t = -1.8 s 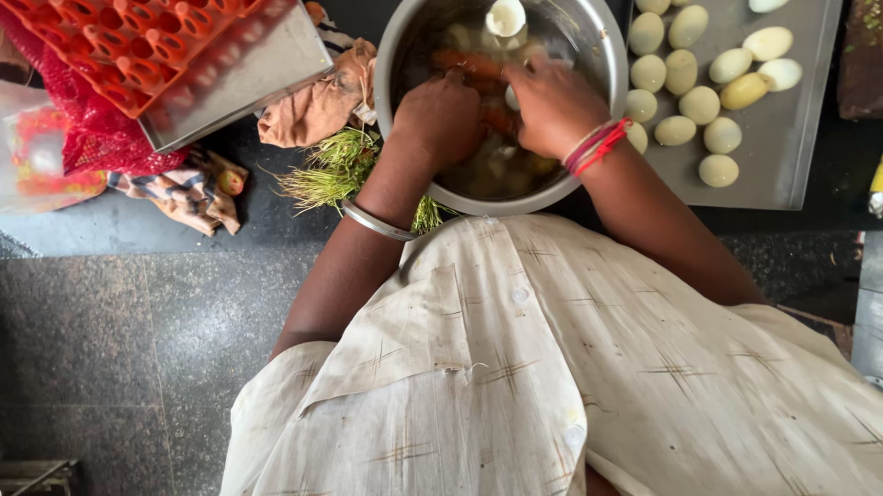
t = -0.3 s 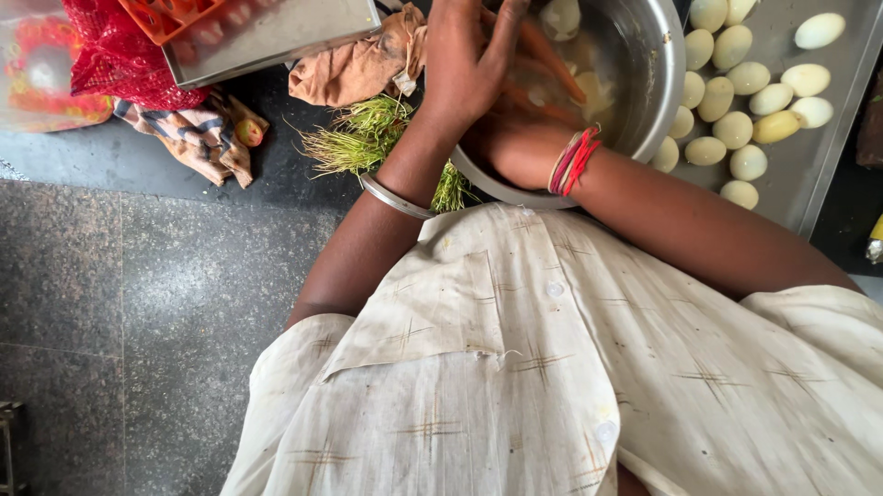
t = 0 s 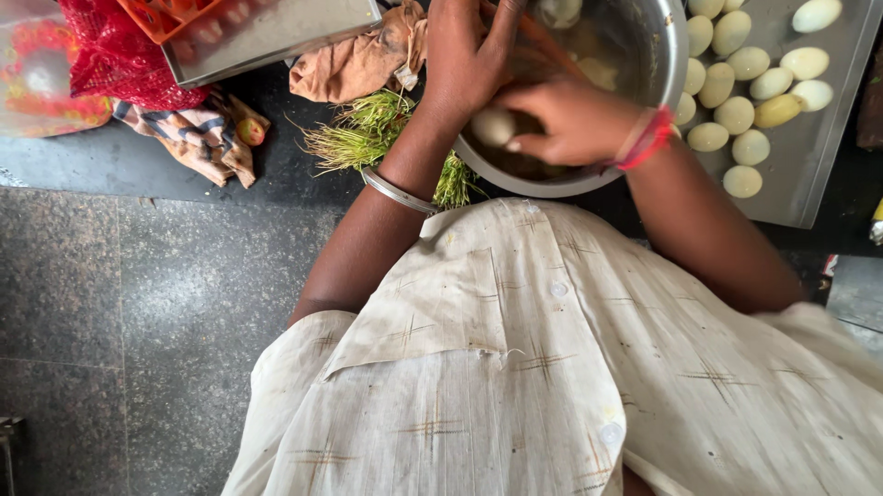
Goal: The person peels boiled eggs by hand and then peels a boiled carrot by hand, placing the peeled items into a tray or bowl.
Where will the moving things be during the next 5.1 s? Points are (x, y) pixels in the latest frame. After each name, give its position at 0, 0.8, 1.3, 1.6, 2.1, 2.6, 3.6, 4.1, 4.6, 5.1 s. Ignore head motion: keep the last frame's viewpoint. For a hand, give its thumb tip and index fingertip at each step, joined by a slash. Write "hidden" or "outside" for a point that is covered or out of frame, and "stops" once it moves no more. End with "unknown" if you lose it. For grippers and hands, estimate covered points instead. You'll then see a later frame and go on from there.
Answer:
boiled egg: (493, 125) (596, 48) (572, 46) (563, 47) (568, 28) (574, 37) (571, 37) (559, 24) (567, 26) (559, 35)
left hand: outside (591, 95)/outside (574, 86)/outside (570, 82)/(582, 5) (572, 72)/outside (579, 82)/outside (581, 77)/(583, 2) (567, 59)/outside (572, 63)/outside (566, 65)/(562, 4)
right hand: (513, 144)/(479, 104) (649, 43)/(587, 23) (587, 45)/(554, 34) (610, 11)/(541, 52) (590, 25)/(560, 24) (593, 22)/(566, 41) (592, 26)/(598, 5) (575, 39)/(569, 3) (613, 31)/(609, 3) (597, 34)/(578, 12)

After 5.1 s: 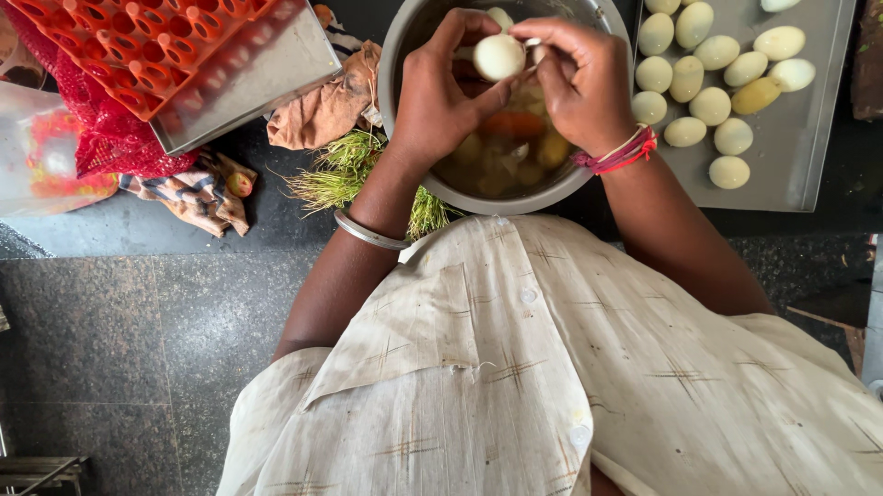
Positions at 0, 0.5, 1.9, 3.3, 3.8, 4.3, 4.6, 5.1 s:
boiled egg: (499, 56) (492, 65) (496, 63) (494, 64) (491, 61) (485, 57) (484, 100) (486, 99)
left hand: (510, 84)/(494, 29) (516, 89)/(490, 37) (514, 94)/(494, 37) (504, 94)/(501, 35) (508, 88)/(496, 34) (502, 83)/(490, 31) (504, 120)/(491, 83) (495, 121)/(477, 87)
right hand: (538, 49)/(514, 32) (510, 61)/(503, 38) (508, 60)/(513, 50) (523, 46)/(519, 44) (513, 54)/(510, 49) (548, 40)/(530, 22) (533, 111)/(517, 78) (523, 110)/(514, 92)

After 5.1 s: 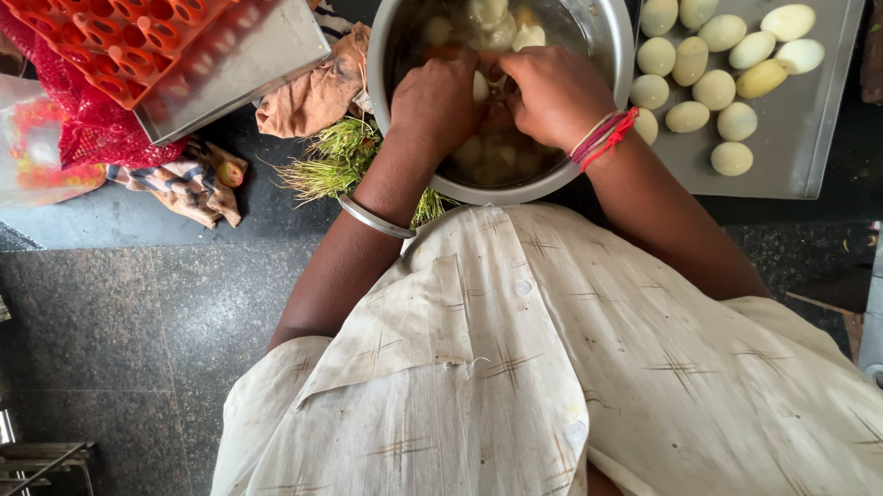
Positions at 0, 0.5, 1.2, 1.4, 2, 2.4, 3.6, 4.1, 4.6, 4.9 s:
boiled egg: (479, 85) (475, 84) (689, 1) (727, 38) outside stops
left hand: (489, 108)/(470, 73) (462, 93)/(467, 64) (502, 36)/outside (501, 33)/outside (480, 20)/outside (480, 16)/outside (521, 97)/(518, 10) (521, 87)/(515, 13) (526, 97)/(517, 6) (525, 98)/(516, 3)
right hand: (518, 96)/(508, 78) (535, 112)/(530, 101) (643, 23)/outside (701, 55)/(726, 26) (544, 86)/(545, 50) (467, 143)/(457, 136) (540, 33)/(500, 32) (515, 49)/(496, 51) (529, 35)/(506, 67) (516, 42)/(506, 58)

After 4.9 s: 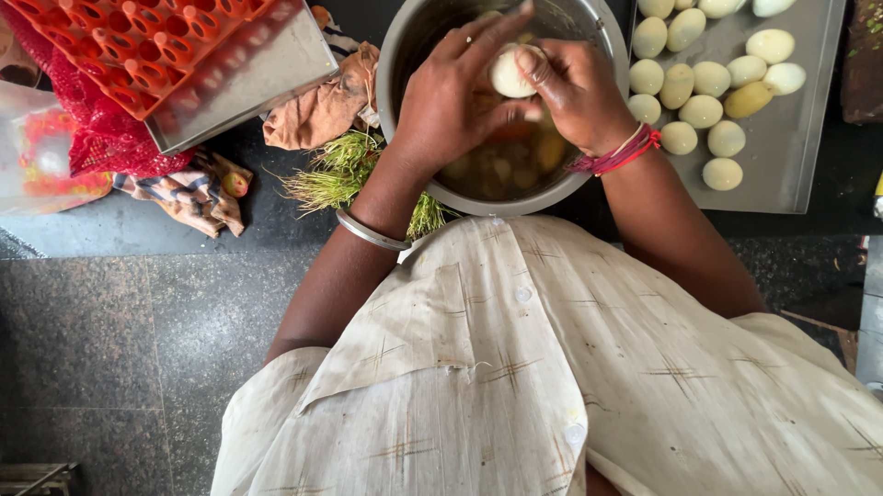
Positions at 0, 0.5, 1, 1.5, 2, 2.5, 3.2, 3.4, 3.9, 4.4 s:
left hand: (530, 112)/(524, 22) (521, 112)/(536, 32) (519, 107)/(520, 5) (513, 107)/(531, 14) (515, 111)/outside (514, 95)/(515, 8) (519, 97)/(507, 24) (524, 105)/(512, 30) (520, 94)/(504, 29) (527, 99)/(515, 26)
right hand: (523, 58)/(511, 73) (505, 70)/(504, 85) (500, 80)/(511, 84) (487, 99)/(502, 83) (482, 93)/(505, 84) (502, 75)/(520, 28) (510, 67)/(522, 35) (532, 40)/(539, 37) (503, 63)/(518, 39) (563, 14)/(560, 23)

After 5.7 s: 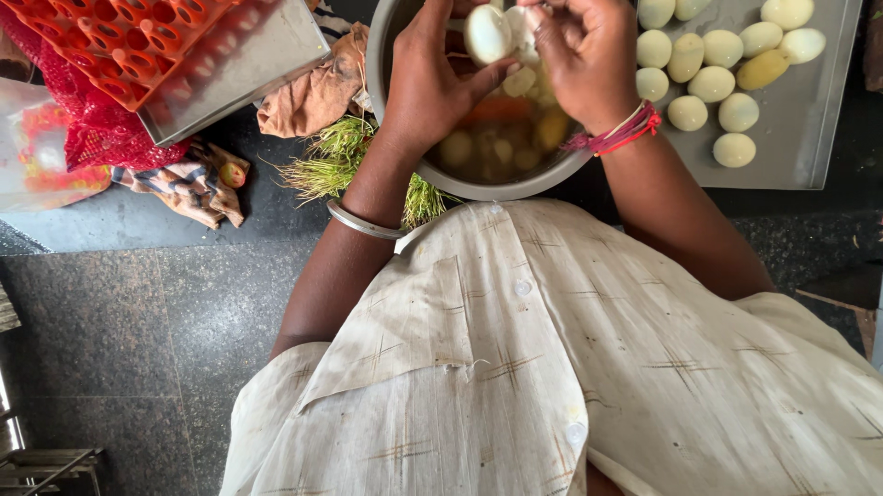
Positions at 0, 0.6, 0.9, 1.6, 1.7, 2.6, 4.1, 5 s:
left hand: (516, 64)/outside (496, 65)/outside (499, 66)/outside (499, 65)/outside (504, 72)/(481, 3) (504, 71)/(484, 4) (503, 78)/(494, 15) (503, 71)/(488, 17)
right hand: (528, 8)/(524, 4) (526, 26)/(528, 13) (493, 43)/(508, 17) (497, 46)/(514, 10) (493, 44)/(504, 7) (501, 42)/(497, 12) (501, 28)/(505, 16) (529, 13)/(524, 11)

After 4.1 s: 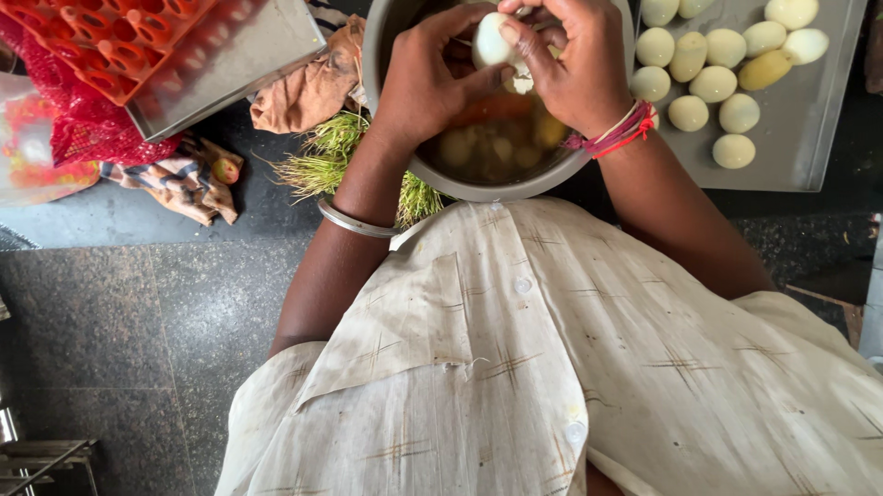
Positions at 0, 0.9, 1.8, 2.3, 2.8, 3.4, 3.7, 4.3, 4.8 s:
boiled egg: (497, 40) (494, 33) (495, 82) (511, 90) (595, 56) (715, 6) stops
boiled egg: hidden hidden hidden hidden hidden hidden hidden (477, 136) (506, 50)
left hand: (505, 75)/(496, 11) (505, 68)/(489, 13) (495, 107)/(475, 23) (480, 51)/(487, 23) (491, 23)/outside outside (456, 12)/outside outside (516, 88)/outside
right hand: (503, 25)/(507, 12) (531, 9)/(526, 7) (514, 115)/(489, 20) (502, 106)/(502, 94) unknown

